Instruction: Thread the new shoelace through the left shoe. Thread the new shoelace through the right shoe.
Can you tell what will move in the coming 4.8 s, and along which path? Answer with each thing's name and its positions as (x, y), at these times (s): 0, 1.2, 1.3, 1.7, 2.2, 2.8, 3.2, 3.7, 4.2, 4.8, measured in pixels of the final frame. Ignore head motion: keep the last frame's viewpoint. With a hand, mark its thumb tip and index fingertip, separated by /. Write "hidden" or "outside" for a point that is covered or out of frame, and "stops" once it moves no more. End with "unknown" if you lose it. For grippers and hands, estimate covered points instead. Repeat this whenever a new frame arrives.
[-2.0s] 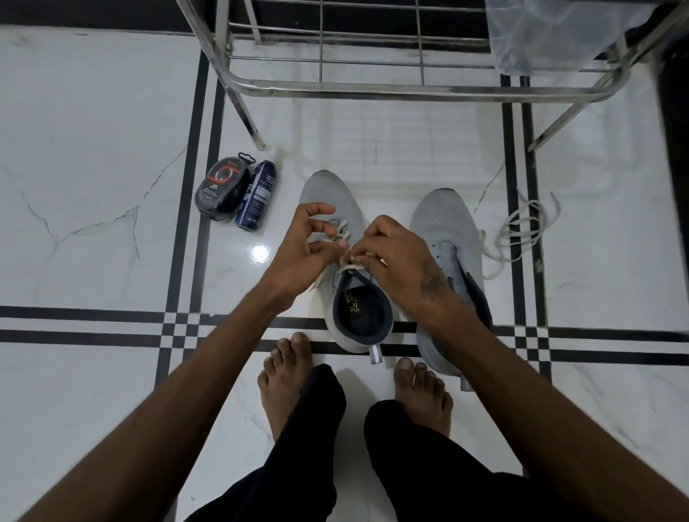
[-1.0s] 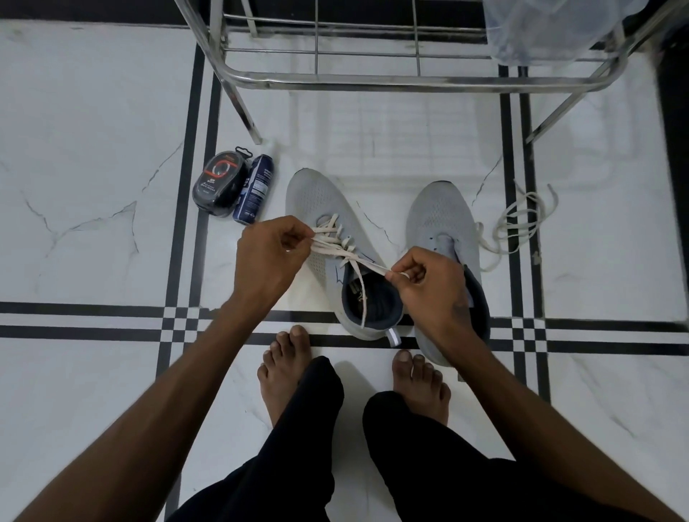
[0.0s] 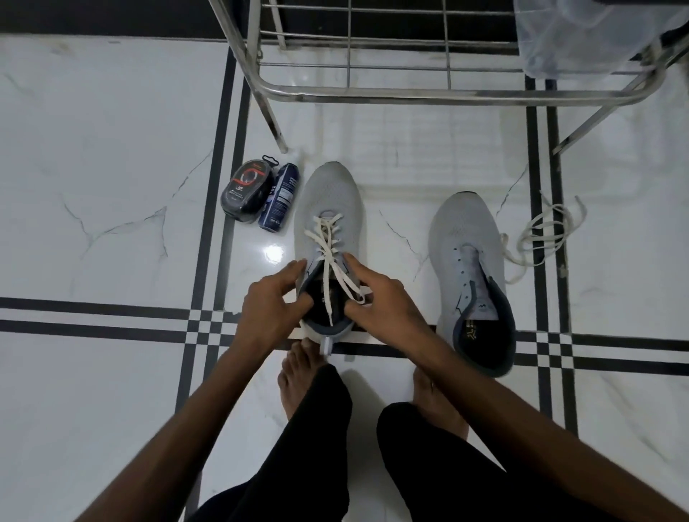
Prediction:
grey sneaker: (327, 253) (314, 247) stops
grey sneaker: (472, 283) (475, 284) (470, 281) (434, 276) (443, 274) (429, 275) (427, 274) (432, 274) (433, 278) (428, 278)
white shoelace: (328, 256) (312, 248) stops
white shoelace: (544, 234) (553, 227) (558, 229) (565, 264) (518, 290) (545, 253) (544, 253) (544, 251) (548, 252) (546, 257)
left hand: (307, 297)/(311, 259) (472, 319)/(477, 277) (461, 306)/(467, 273) (417, 290)/(422, 251) (442, 257)/(447, 252) (432, 251)/(434, 241) (431, 254)/(433, 241) (444, 258)/(443, 244) (435, 254)/(435, 244) (431, 239)/(421, 236)
right hand: (348, 303)/(344, 251) (505, 269)/(500, 263) (495, 279)/(500, 266) (505, 303)/(502, 311) (527, 213)/(524, 218) (458, 251)/(452, 252) (455, 243)/(449, 245) (452, 248)/(447, 248) (442, 254)/(441, 247) (440, 262)/(443, 255)

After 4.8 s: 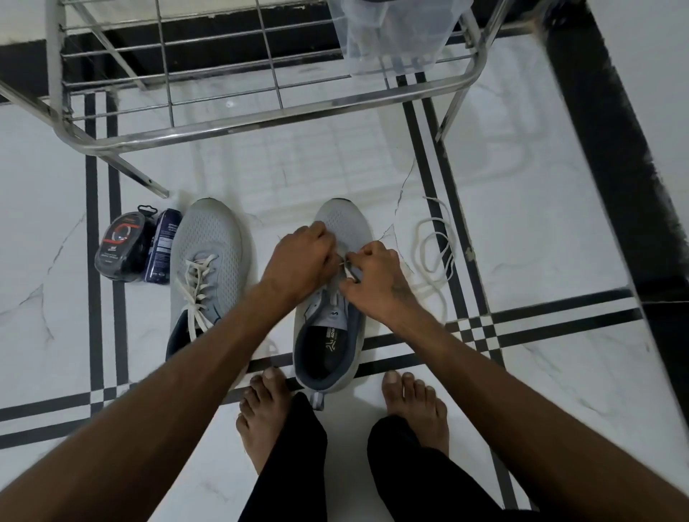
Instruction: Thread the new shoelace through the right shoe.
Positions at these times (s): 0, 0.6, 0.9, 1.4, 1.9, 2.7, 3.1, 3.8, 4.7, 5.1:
grey sneaker: (333, 296) (335, 296) (334, 298) (335, 298) (344, 307) (343, 311) (345, 313) (335, 318) (333, 297) (338, 295)
white shoelace: (431, 252) (430, 252) (430, 255) (413, 254) (320, 270) (336, 272) (350, 275) (347, 277) (334, 258) (336, 256)
left hand: (330, 255)/(320, 254) (341, 261)/(336, 260) (325, 256)/(325, 254) (312, 243)/(317, 251) (167, 196)/(170, 193) (249, 256)/(252, 258) (334, 272)/(328, 266) (332, 275)/(332, 267) (276, 233)/(278, 238) (321, 263)/(328, 238)
right hand: (343, 276)/(349, 266) (346, 284)/(351, 258) (346, 279)/(346, 259) (349, 280)/(354, 262) (345, 292)/(347, 259) (356, 283)/(383, 265) (374, 278)/(375, 267) (339, 307)/(364, 280) (358, 294)/(359, 269) (356, 293)/(361, 287)

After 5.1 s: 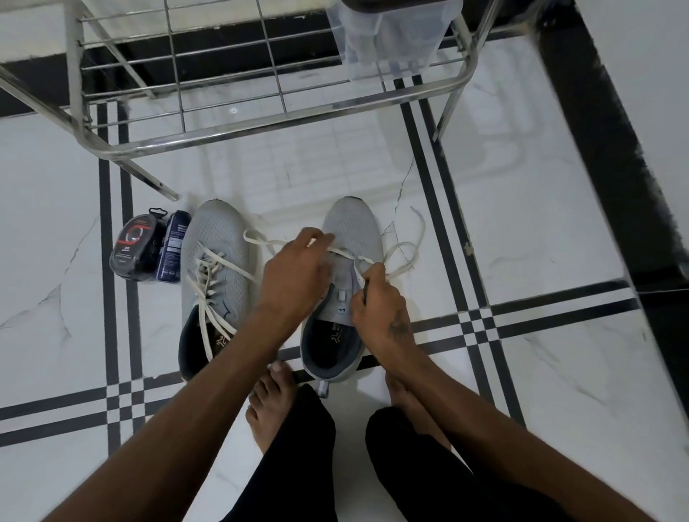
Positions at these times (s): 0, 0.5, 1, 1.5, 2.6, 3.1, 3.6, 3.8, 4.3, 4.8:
white shoelace: (339, 252) (341, 254) (342, 255) (343, 258) (344, 256) (337, 256) (356, 232) (360, 231) (370, 241) (361, 251)
left hand: (325, 258)/(330, 235) (316, 248)/(314, 244) (315, 241)/(315, 231) (331, 262)/(332, 251) (314, 260)/(320, 248) (333, 237)/(333, 229) (267, 232)/(261, 243) (256, 225)/(260, 233) (316, 225)/(318, 233) (332, 239)/(327, 245)
right hand: (358, 288)/(363, 282) (361, 290)/(366, 281) (379, 265)/(373, 264) (367, 260)/(371, 258) (339, 276)/(353, 251) (322, 267)/(319, 248) (386, 230)/(384, 238) (417, 236)/(408, 240) (400, 230)/(395, 236) (370, 242)/(361, 239)

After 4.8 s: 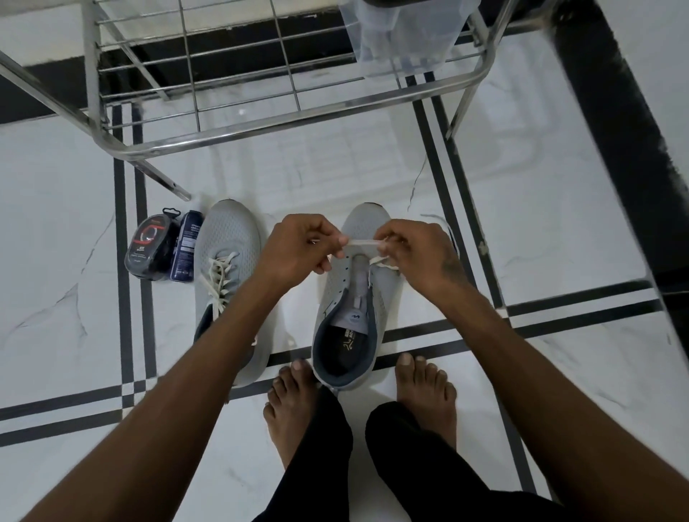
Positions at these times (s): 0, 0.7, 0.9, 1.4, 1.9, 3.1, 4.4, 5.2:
grey sneaker: (355, 296) (356, 297) (356, 298) (364, 299) (369, 302) (369, 298) (364, 300) (364, 300)
white shoelace: (375, 250) (381, 263) (382, 265) (414, 259) (421, 262) (406, 263) (355, 265) (346, 264)
left hand: (346, 238)/(341, 244) (355, 277)/(344, 251) (345, 272)/(343, 254) (346, 281)/(348, 250) (350, 277)/(344, 254) (338, 257)/(344, 252) (242, 241)/(243, 219) (253, 251)/(256, 248)
right hand: (383, 241)/(375, 238) (366, 263)/(358, 262) (363, 266)/(357, 269) (363, 259)/(358, 267) (372, 269)/(362, 269) (370, 294)/(384, 300) (359, 294)/(366, 299) (358, 295)/(371, 302)

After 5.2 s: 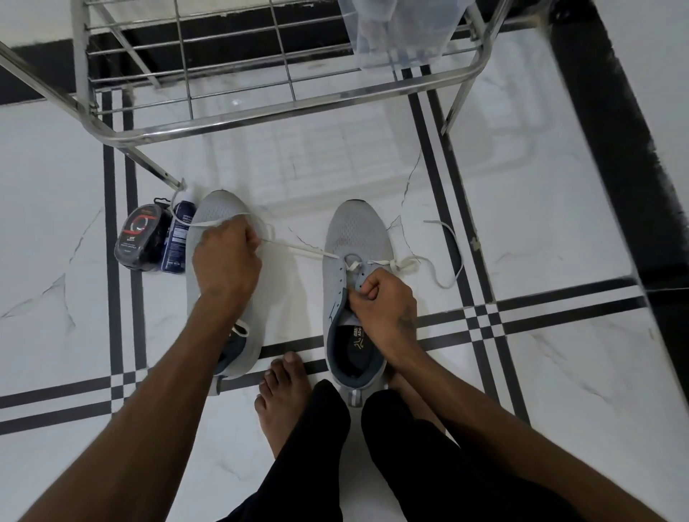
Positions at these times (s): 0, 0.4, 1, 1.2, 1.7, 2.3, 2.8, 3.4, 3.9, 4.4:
white shoelace: (339, 257) (344, 260) (340, 256) (338, 257) (344, 258) (336, 256) (331, 258) (356, 261) stops
left hand: (246, 242)/(249, 240) (333, 256)/(329, 251) (302, 244)/(303, 248) (301, 243)/(302, 243) (333, 252)/(331, 249) (299, 261)/(299, 239) (257, 241)/(266, 243) (333, 252)/(338, 250) (344, 254)/(340, 257) (331, 258)/(333, 264)
right hand: (351, 288)/(363, 296) (351, 286)/(368, 294) (351, 287)/(368, 294) (351, 286)/(368, 294) (355, 283)/(370, 295) (354, 281)/(374, 282) (350, 277)/(370, 259) (384, 260)/(383, 262) (400, 258)/(399, 267) (394, 258)/(397, 273)

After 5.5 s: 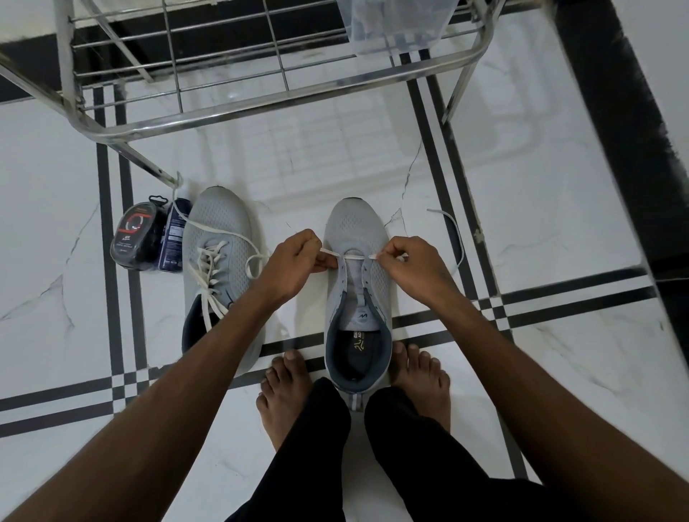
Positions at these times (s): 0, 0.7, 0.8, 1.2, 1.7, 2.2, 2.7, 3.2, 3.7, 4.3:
white shoelace: (353, 256) (356, 256) (356, 257) (354, 250) (359, 147) hidden hidden hidden (372, 218) (359, 243)
left hand: (312, 242)/(319, 255) (314, 243)/(315, 252) (311, 240)/(310, 246) (266, 178)/(259, 176) outside unknown
right hand: (380, 255)/(382, 266) (382, 266)/(392, 267) (399, 268)/(408, 259) (420, 165)/(420, 173) unknown

